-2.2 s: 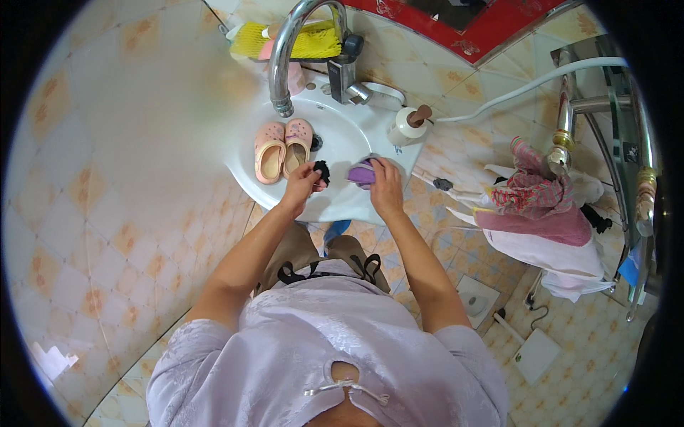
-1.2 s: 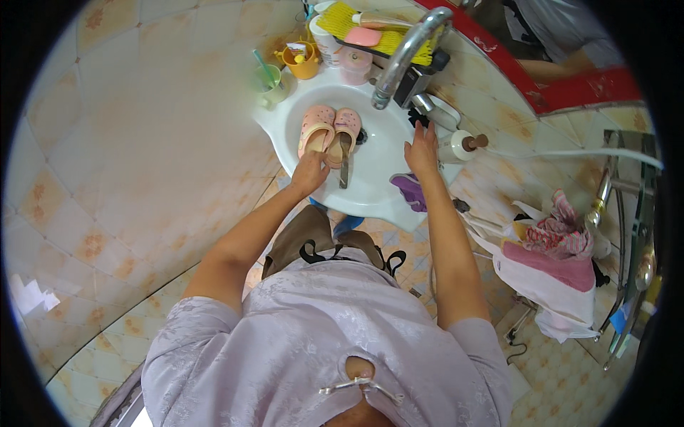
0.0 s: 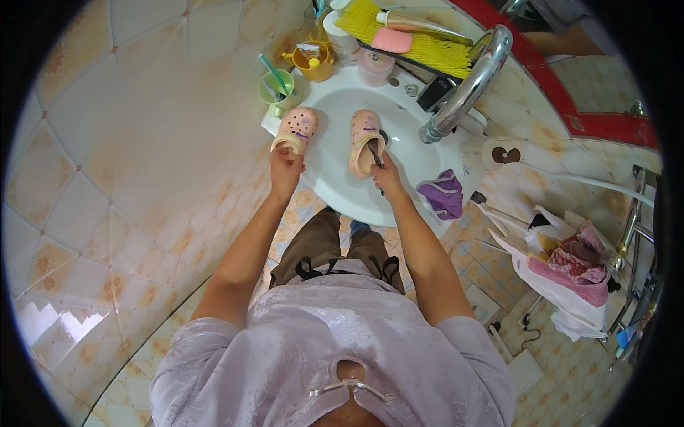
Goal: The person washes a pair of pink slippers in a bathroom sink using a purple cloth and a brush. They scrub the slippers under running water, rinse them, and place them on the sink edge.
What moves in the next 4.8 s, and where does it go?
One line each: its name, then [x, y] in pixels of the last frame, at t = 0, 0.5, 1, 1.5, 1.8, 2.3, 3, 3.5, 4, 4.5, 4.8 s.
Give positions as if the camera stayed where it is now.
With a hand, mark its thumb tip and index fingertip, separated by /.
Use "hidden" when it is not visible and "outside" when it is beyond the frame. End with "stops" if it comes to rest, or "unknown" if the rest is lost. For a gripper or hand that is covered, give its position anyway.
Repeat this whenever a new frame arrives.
pink clog slipper: [364, 142] [354, 129] [348, 135] [357, 137] [349, 129] [357, 138] [371, 158] [352, 165] [352, 173] stops
gray scrub brush: [377, 162] [371, 154] [367, 161] [385, 153] [366, 156] [380, 157] [417, 163] [377, 138] [370, 151] [372, 144] [373, 179]
left hand: [301, 154]/[293, 150] [342, 123]/[360, 126] [342, 134]/[359, 134] [344, 135]/[363, 135] [341, 124]/[366, 129] [347, 135]/[368, 136] [357, 149]/[384, 162] [357, 157]/[357, 161] [354, 158]/[354, 161] [354, 155]/[353, 159] [355, 156]/[359, 156]
right hand: [372, 167]/[379, 150] [371, 179]/[372, 157] [365, 175]/[363, 158] [374, 163]/[375, 139] [358, 180]/[356, 155] [368, 166]/[370, 146] [401, 159]/[399, 162] [366, 152]/[374, 152] [375, 177]/[374, 158] [373, 162]/[373, 146] [384, 210]/[382, 192]

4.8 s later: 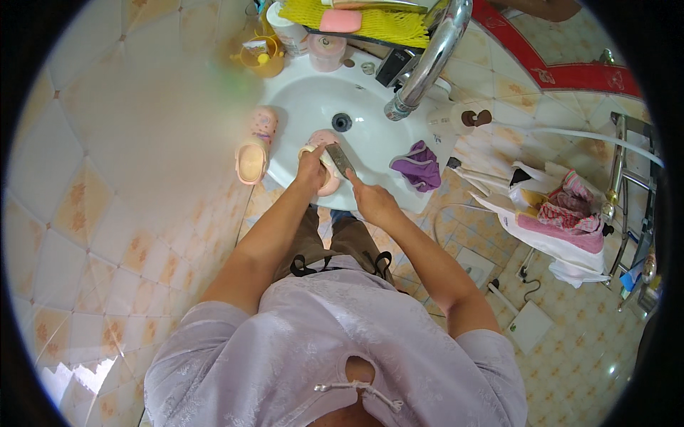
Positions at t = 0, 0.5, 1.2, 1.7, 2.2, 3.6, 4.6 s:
pink clog slipper: [325, 161] [334, 164] [331, 160] [335, 151] [331, 159] [329, 156] [325, 148]
gray scrub brush: [344, 165] [349, 167] [330, 131] [323, 137] [335, 123] [360, 157] [347, 156]
left hand: [321, 145]/[326, 144] [315, 141]/[335, 141] [313, 131]/[330, 135] [311, 132]/[330, 129] [318, 134]/[333, 133] [331, 135]/[333, 140] [326, 127]/[332, 132]
right hand: [361, 194]/[355, 176] [360, 192]/[355, 173] [342, 152]/[335, 136] [332, 154]/[325, 134] [337, 140]/[334, 127] [356, 154]/[358, 142] [345, 168]/[352, 152]

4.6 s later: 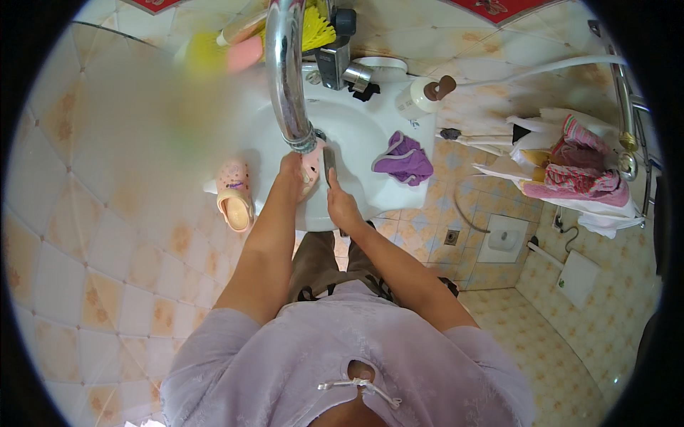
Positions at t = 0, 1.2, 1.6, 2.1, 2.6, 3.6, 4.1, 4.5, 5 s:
pink clog slipper: [310, 168] [327, 175] [330, 173] [332, 171] [325, 170] [320, 169] [319, 172] [328, 174] [328, 175]
gray scrub brush: [330, 171] [362, 175] [372, 175] [377, 187] [358, 170] [322, 163] [322, 158] [352, 167] [331, 171]
left hand: [303, 147]/[311, 149] [343, 173]/[336, 178] [343, 178]/[339, 176] [342, 168]/[335, 173] [341, 160]/[335, 170] [346, 185]/[343, 171] [344, 180]/[342, 170] [337, 170]/[331, 161] [314, 168]/[319, 172]
right hand: [331, 184]/[335, 165] [376, 198]/[362, 176] [385, 191]/[370, 174] [377, 193]/[373, 172] [369, 188]/[359, 166] [335, 178]/[323, 160] [336, 171]/[326, 157] [360, 179]/[350, 163] [346, 181]/[334, 163]

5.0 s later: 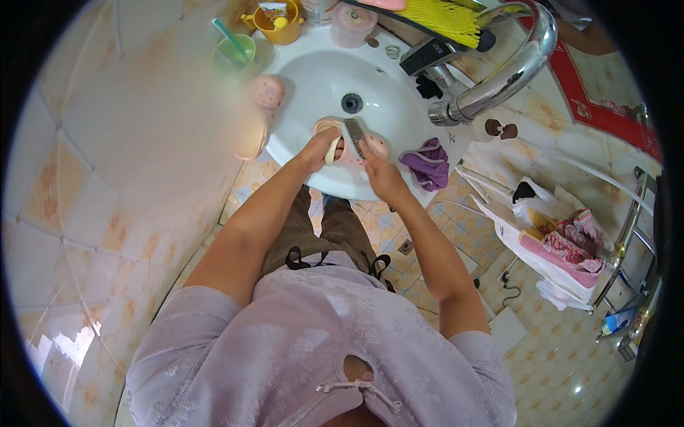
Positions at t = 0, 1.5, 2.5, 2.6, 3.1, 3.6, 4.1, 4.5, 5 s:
pink clog slipper: [348, 143] [347, 145] [333, 134] [341, 145] [355, 152] [359, 149] [362, 123] [338, 126] [327, 123]
gray scrub brush: [358, 141] [376, 170] [351, 124] [353, 133] [347, 126] [362, 134] [388, 124] [374, 111] [365, 117]
left hand: [338, 130]/[342, 135] [351, 133]/[350, 139] [345, 139]/[344, 140] [342, 144]/[343, 143] [354, 144]/[346, 145] [356, 139]/[349, 138] [357, 147]/[363, 139] [357, 132]/[339, 83] [367, 109]/[344, 90]
right hand: [368, 157]/[365, 135] [381, 180]/[379, 162] [361, 149]/[358, 127] [367, 158]/[362, 137] [364, 140]/[352, 126] [374, 144]/[365, 129] [370, 129]/[391, 104] [365, 123]/[387, 95] [374, 135]/[370, 110]

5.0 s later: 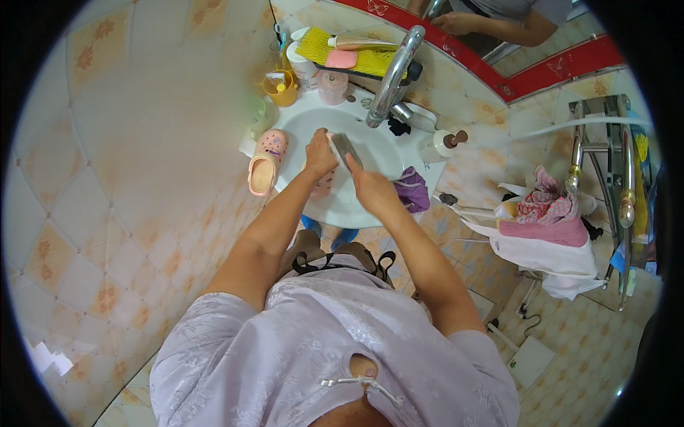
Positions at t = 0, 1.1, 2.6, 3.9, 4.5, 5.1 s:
pink clog slipper: [266, 162] [266, 162] [310, 136] [344, 128] [323, 120] [326, 154]
pink clog slipper: [325, 171] [339, 155] [346, 165] stops
gray scrub brush: [347, 154] [387, 159] [327, 166] hidden [334, 137] hidden
left hand: [351, 150]/[333, 138] [314, 150]/[315, 148] [311, 126]/[333, 132] [324, 113]/[347, 114] [335, 113]/[341, 101] [306, 143]/[331, 144]
right hand: [356, 166]/[351, 148] [382, 161]/[388, 152] [332, 173]/[326, 158] [344, 137]/[340, 129] [341, 161]/[340, 143] [330, 169]/[330, 153]

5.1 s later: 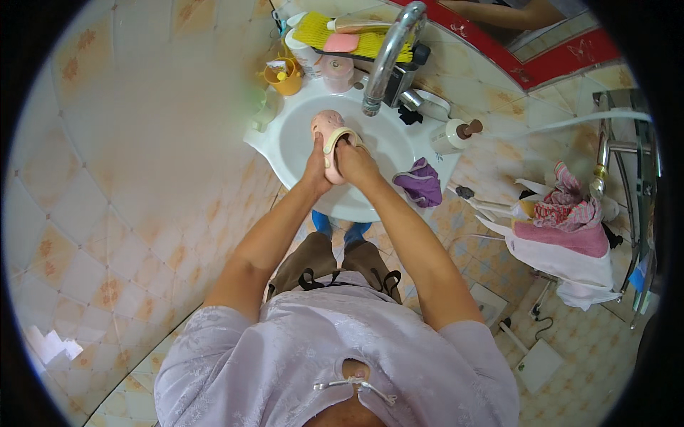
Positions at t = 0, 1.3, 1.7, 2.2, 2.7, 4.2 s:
pink clog slipper: [332, 144] [309, 162] [317, 163] [314, 159] [309, 161] [318, 153]
gray scrub brush: hidden [324, 179] [320, 170] [311, 175] [325, 173] [332, 196]
left hand: [311, 132]/[338, 134] [295, 150]/[307, 149] [297, 149]/[313, 149] [298, 152]/[309, 153] [300, 150]/[304, 153] [311, 147]/[314, 148]
right hand: [337, 160]/[337, 143] [334, 195]/[332, 177] [328, 186]/[321, 168] [319, 193]/[313, 174] [324, 190]/[325, 169] [335, 214]/[333, 189]

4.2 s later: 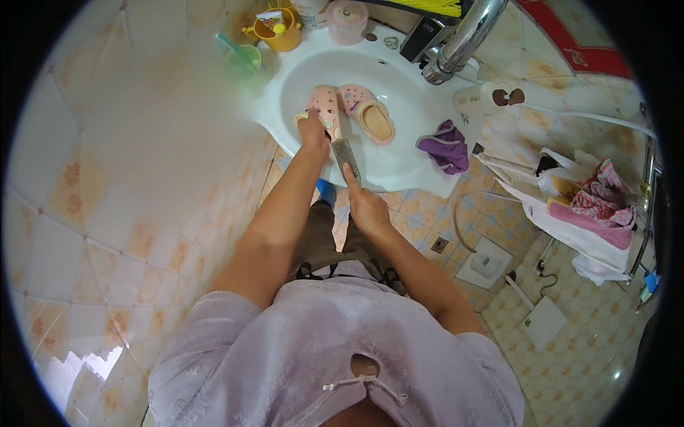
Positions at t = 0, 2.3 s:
pink clog slipper: [324, 115] [311, 136]
gray scrub brush: [347, 165] [313, 106]
left hand: [314, 109]/[318, 109] [284, 112]/[324, 118]
right hand: [352, 185]/[348, 157] [325, 134]/[311, 111]

